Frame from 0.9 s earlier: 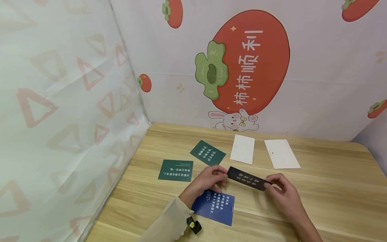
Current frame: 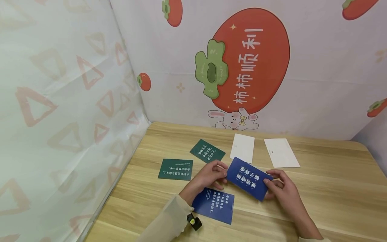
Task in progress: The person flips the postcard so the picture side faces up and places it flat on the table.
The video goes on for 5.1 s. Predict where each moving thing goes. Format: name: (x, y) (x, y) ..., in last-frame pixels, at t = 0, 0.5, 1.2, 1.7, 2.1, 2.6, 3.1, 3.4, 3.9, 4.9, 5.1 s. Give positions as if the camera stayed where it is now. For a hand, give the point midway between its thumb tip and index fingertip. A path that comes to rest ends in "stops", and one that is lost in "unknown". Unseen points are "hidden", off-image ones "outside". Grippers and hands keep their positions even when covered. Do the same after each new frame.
left hand: (228, 173) (228, 176) (228, 180) (227, 181) (227, 181) (228, 180) (228, 173) (229, 168) (232, 162) (234, 147) (234, 147)
right hand: (267, 176) (265, 180) (264, 182) (263, 183) (264, 182) (264, 181) (269, 172) (270, 165) (266, 155) (265, 145) (263, 146)

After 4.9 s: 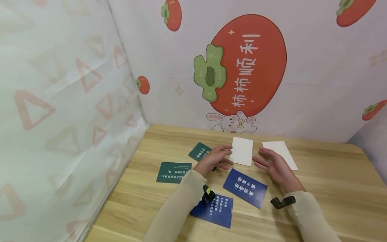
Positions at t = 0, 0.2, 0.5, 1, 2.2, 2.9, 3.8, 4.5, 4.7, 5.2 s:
right hand: (263, 148) (261, 149) (258, 150) (256, 149) (256, 148) (257, 148) (257, 153) (259, 154) (260, 154) (278, 151)

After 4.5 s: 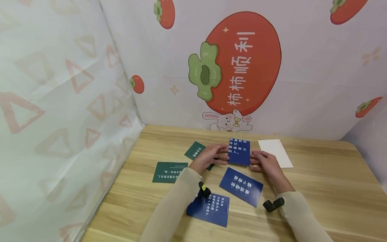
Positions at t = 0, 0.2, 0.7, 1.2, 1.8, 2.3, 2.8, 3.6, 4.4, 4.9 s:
left hand: (227, 146) (227, 146) (234, 144) (246, 142) (259, 144) (257, 145) (259, 148) stops
right hand: (255, 153) (256, 153) (273, 150) (290, 144) (291, 143) (290, 145) (287, 147) (291, 148) (294, 150) (293, 151)

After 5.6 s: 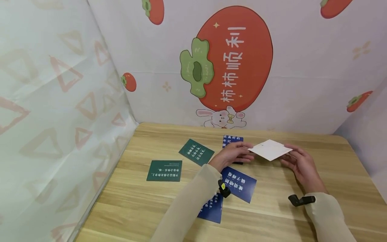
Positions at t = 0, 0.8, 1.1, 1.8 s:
green postcard with dense text and white back: (270, 150) (267, 142) (266, 146) (266, 151)
left hand: (253, 149) (249, 143) stops

